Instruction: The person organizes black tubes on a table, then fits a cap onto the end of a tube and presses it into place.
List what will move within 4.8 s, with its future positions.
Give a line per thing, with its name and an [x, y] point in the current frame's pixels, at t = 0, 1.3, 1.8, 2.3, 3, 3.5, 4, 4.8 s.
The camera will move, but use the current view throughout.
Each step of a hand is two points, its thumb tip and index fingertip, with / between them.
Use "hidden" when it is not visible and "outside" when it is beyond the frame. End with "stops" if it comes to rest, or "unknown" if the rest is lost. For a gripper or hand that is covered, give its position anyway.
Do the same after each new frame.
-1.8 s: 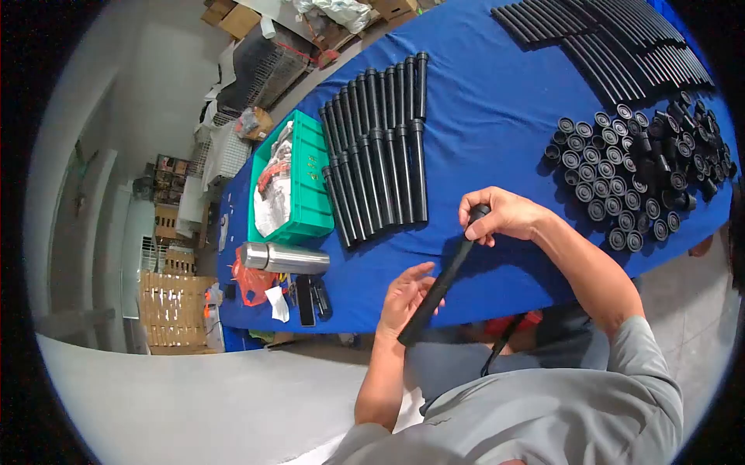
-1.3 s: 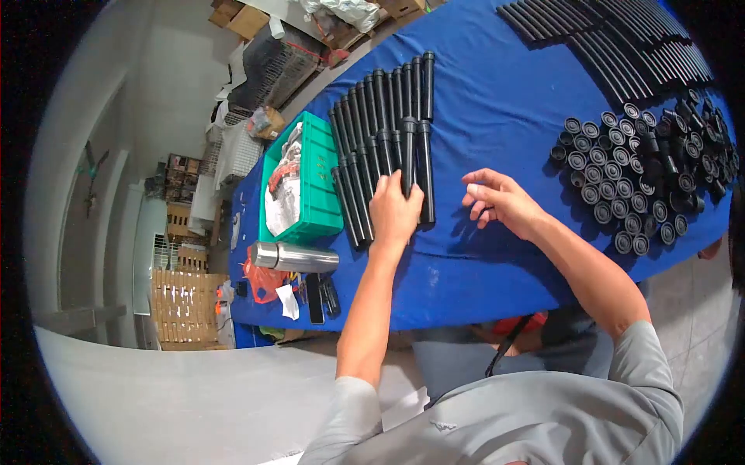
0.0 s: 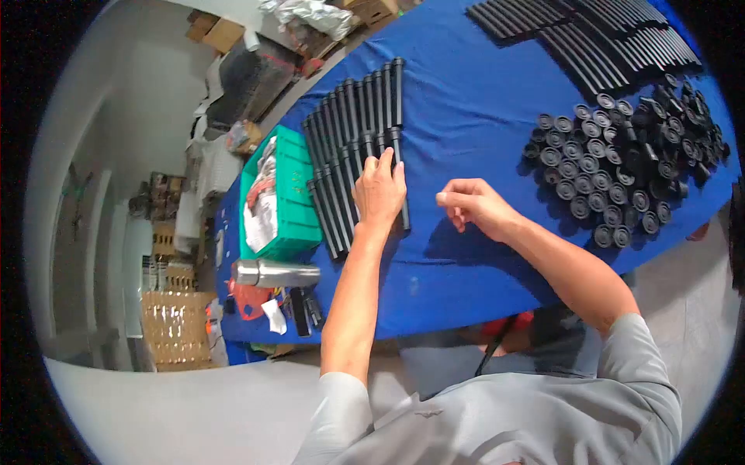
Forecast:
bunch of black tubes: [494, 21] [494, 21] [494, 21] [492, 18] [490, 24] [475, 62] [469, 152] [479, 199]
black plastic tube: hidden hidden hidden hidden [479, 29] [462, 66] [453, 161] [457, 208]
left hand: [399, 165]/[389, 151] [468, 152]/[459, 133] [468, 152]/[460, 132] [468, 153]/[460, 133] [460, 148]/[446, 127] [437, 141]/[428, 128] [456, 143]/[425, 124] [465, 154]/[458, 140]
right hand: [438, 195]/[445, 208] [486, 15]/[478, 33] [535, 18]/[531, 37] [530, 18]/[528, 34] [513, 25]/[506, 28] [501, 73]/[492, 74] [510, 189]/[493, 181] [508, 257]/[506, 243]

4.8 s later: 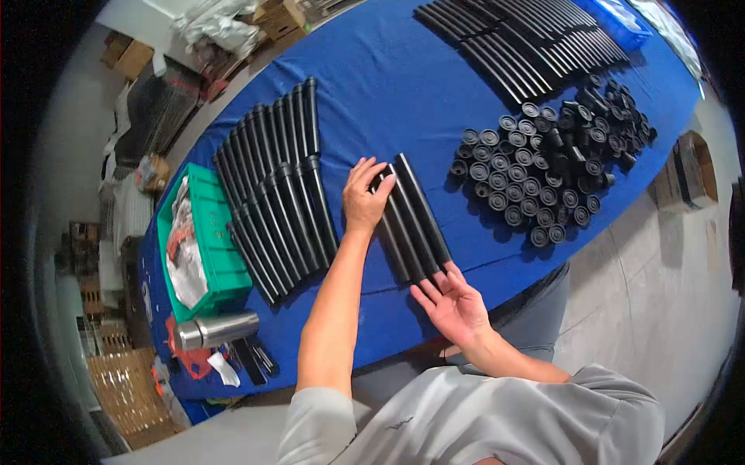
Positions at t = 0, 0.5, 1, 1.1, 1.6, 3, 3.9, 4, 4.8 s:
bunch of black tubes: [498, 70] [498, 70] [498, 70] [498, 70] [498, 70] [498, 70] [485, 70] stops
right hand: [452, 274]/[445, 259] [507, 187]/[508, 154] [524, 112]/[534, 101] [522, 111]/[533, 99] [529, 196]/[531, 176] [502, 93]/[516, 79] [496, 104]/[506, 74] [495, 105]/[505, 73] [490, 110]/[499, 78]

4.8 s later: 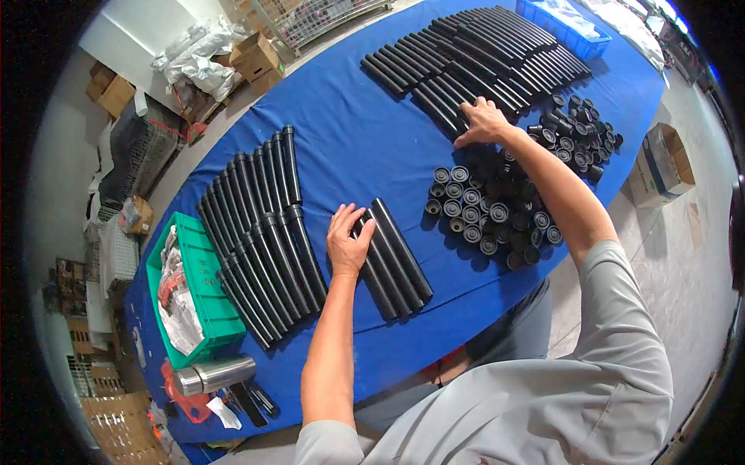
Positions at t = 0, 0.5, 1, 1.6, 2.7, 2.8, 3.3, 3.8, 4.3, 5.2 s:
bunch of black tubes: [448, 110] [441, 114] [437, 116] [427, 124] [420, 130] [420, 130] [420, 130] [420, 130] [414, 128] [374, 173]
black plastic tube: [382, 80] [382, 80] [382, 80] [382, 80] [364, 87] [361, 84] [368, 75] stops
left hand: [372, 221]/[361, 209] [371, 221]/[361, 210] [372, 221]/[361, 209] [372, 221]/[361, 210] [372, 222]/[362, 211] [372, 222]/[362, 210] [372, 223]/[362, 210] [372, 222]/[361, 210] [372, 221]/[362, 210] [426, 263]/[401, 232]
right hand: [459, 146]/[465, 113] [448, 154]/[449, 109] [444, 156]/[441, 112] [438, 160]/[428, 118] [389, 135]/[389, 98] [373, 129]/[377, 98] [359, 108]/[375, 85] [393, 77]/[398, 61] [416, 156]/[423, 115] [372, 201]/[374, 153]

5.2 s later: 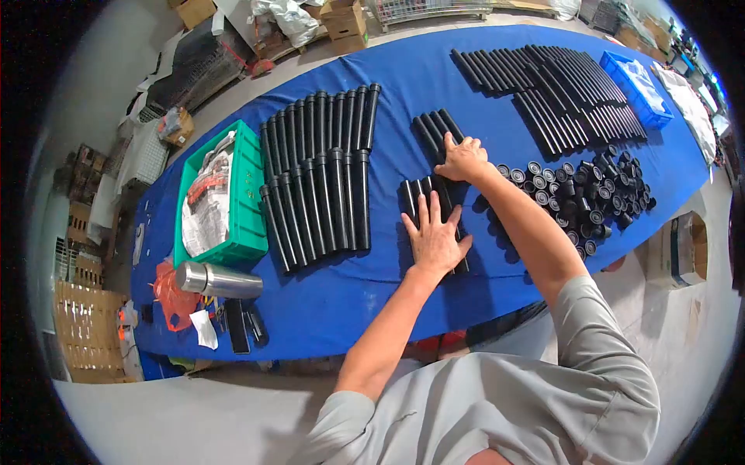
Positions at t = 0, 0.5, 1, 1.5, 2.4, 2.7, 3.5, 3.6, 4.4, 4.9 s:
bunch of black tubes: [433, 226] [406, 243] [404, 247] [429, 237] [443, 227] stops
bunch of black tubes: [447, 149] [436, 171] [446, 209] [473, 229] [489, 226] stops
black plastic tube: [414, 228] [388, 248] [385, 253] [410, 242] [404, 233] [407, 234] [404, 241] [405, 257] [399, 334] [397, 344]
left hand: [469, 238]/[457, 205] [431, 261]/[426, 229] [424, 261]/[417, 231] [451, 253]/[442, 221] [420, 268]/[413, 255] [421, 255]/[405, 243] [410, 259]/[392, 233] [411, 271]/[392, 248] [374, 333]/[396, 323] [377, 339]/[395, 327]
right hand: [437, 172]/[450, 133] [421, 198]/[438, 157] [430, 242]/[449, 199] [460, 258]/[477, 228] [492, 314]/[497, 294] [487, 312]/[489, 297] [487, 311]/[489, 297] [486, 313]/[490, 297] [431, 357]/[436, 334] [432, 370]/[439, 348]

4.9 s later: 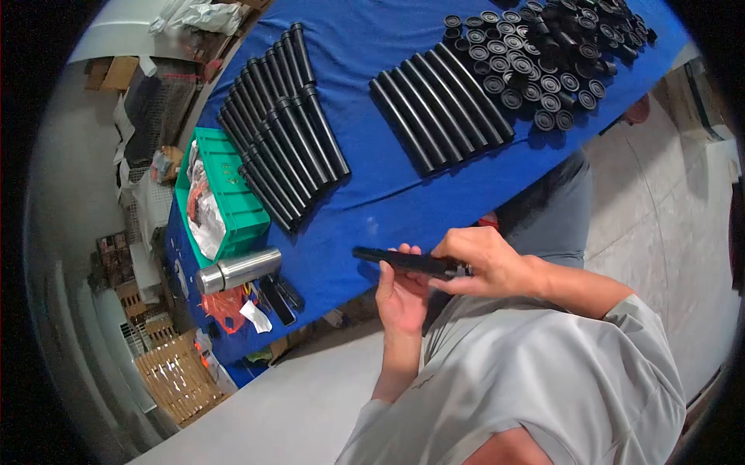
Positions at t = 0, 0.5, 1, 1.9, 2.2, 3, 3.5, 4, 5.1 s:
black plastic tube: [410, 262] [428, 265] [419, 237] [405, 270] [377, 252] [395, 258] [383, 268] [386, 262] [397, 221]
round black end cap: hidden hidden hidden hidden hidden [456, 245] [457, 253] [459, 248] [463, 211]
left hand: [379, 265]/[395, 245] [426, 279]/[420, 257] [407, 242]/[418, 216] [405, 285]/[397, 254] [395, 259]/[393, 238] [403, 265]/[397, 244] [418, 266]/[401, 250] [424, 255]/[413, 242] [394, 222]/[391, 211]
right hand: [437, 286]/[437, 257] [445, 281]/[434, 257] [437, 255]/[436, 230] [426, 284]/[431, 256] [511, 100]/[508, 63] [456, 261]/[444, 235] [456, 266]/[444, 241] [458, 261]/[447, 237] [445, 225]/[445, 206]

